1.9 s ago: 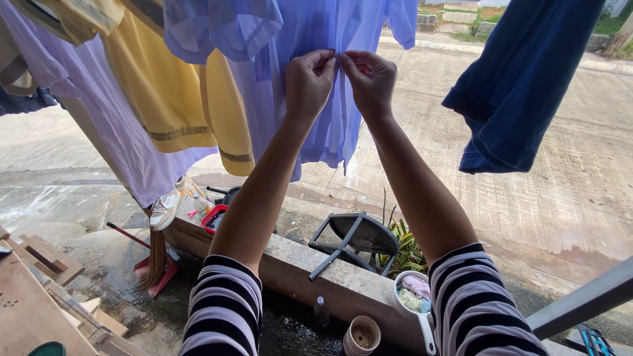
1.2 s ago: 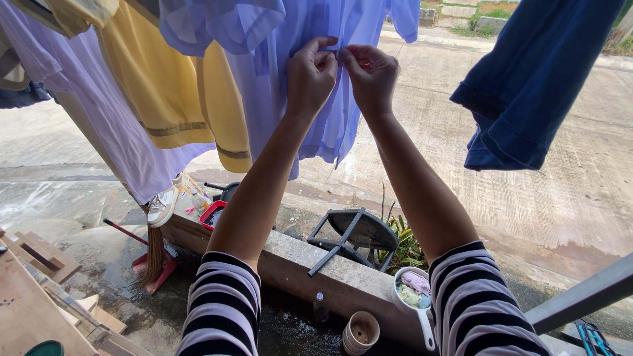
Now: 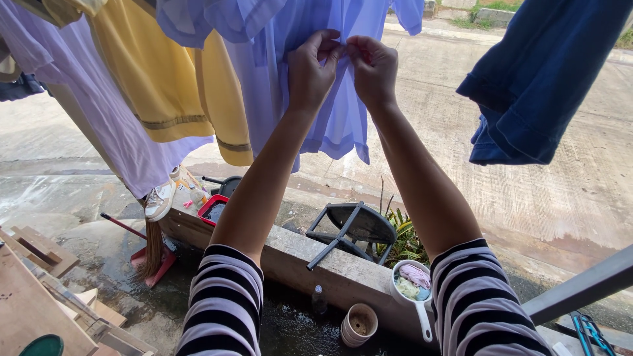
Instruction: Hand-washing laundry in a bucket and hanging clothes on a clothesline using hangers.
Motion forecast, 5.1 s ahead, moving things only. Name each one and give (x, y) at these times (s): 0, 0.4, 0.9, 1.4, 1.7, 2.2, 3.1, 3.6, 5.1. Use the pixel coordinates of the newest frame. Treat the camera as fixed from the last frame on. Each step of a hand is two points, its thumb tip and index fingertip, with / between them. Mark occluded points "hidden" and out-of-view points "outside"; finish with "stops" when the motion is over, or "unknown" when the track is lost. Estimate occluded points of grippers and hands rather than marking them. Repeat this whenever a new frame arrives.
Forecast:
left hand: (342, 45)/(339, 34) (339, 42)/(337, 35) (340, 46)/(335, 52) (338, 46)/(334, 46) (342, 53)/(337, 52) (349, 48)/(340, 52) (344, 44)/(340, 45) (345, 46)/(342, 47) (342, 90)/(341, 74)
right hand: (348, 44)/(346, 40) (343, 46)/(341, 42) (346, 45)/(344, 42) (344, 48)/(338, 41) (344, 46)/(340, 44) (350, 42)/(347, 43) (344, 54)/(346, 45) (350, 47)/(349, 43) (357, 87)/(353, 80)

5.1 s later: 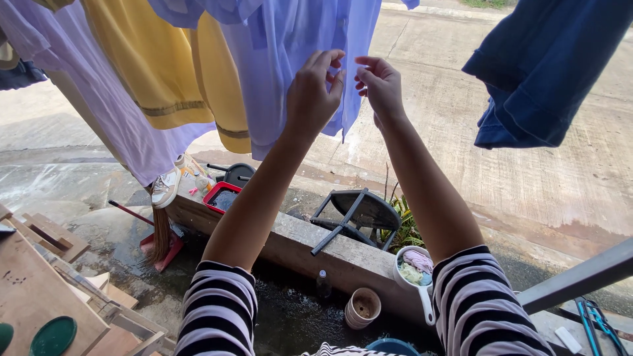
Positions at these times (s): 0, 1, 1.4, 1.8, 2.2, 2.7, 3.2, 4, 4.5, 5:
left hand: (343, 72)/(341, 54) outside/(416, 345) outside outside outside outside outside outside outside outside
right hand: (359, 69)/(354, 61) (428, 313)/(419, 300) outside outside outside outside outside outside outside outside

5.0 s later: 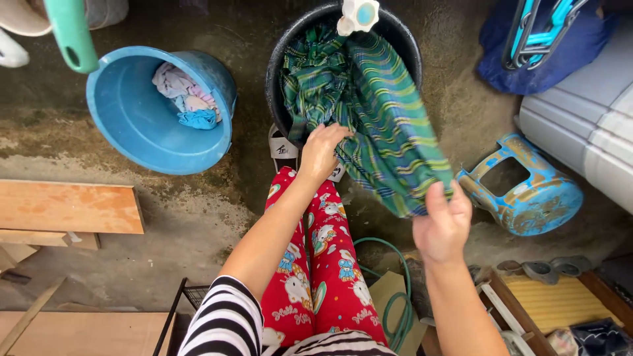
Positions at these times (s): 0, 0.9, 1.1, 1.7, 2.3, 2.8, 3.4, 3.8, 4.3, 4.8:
green plaid garment: (368, 109) (367, 134) (373, 150) (401, 168) (338, 132) (324, 143) (307, 136) (308, 149) (319, 140) (345, 182)
left hand: (330, 152)/(347, 132) (315, 148)/(317, 136) (327, 125)/(317, 135) (327, 137)/(332, 138) (279, 168)/(288, 158) (274, 195)/(289, 171) (244, 164)/(252, 156) (302, 163)/(292, 157) (346, 207)/(343, 183) (324, 232)/(290, 166)
right hand: (431, 180)/(421, 160) (430, 177)/(410, 164) (446, 209)/(429, 190) (474, 218)/(458, 197) (384, 167)/(412, 121) (338, 192)/(341, 168) (369, 216)/(359, 212) (369, 236)/(361, 230) (368, 220)/(381, 171) (411, 269)/(412, 245)

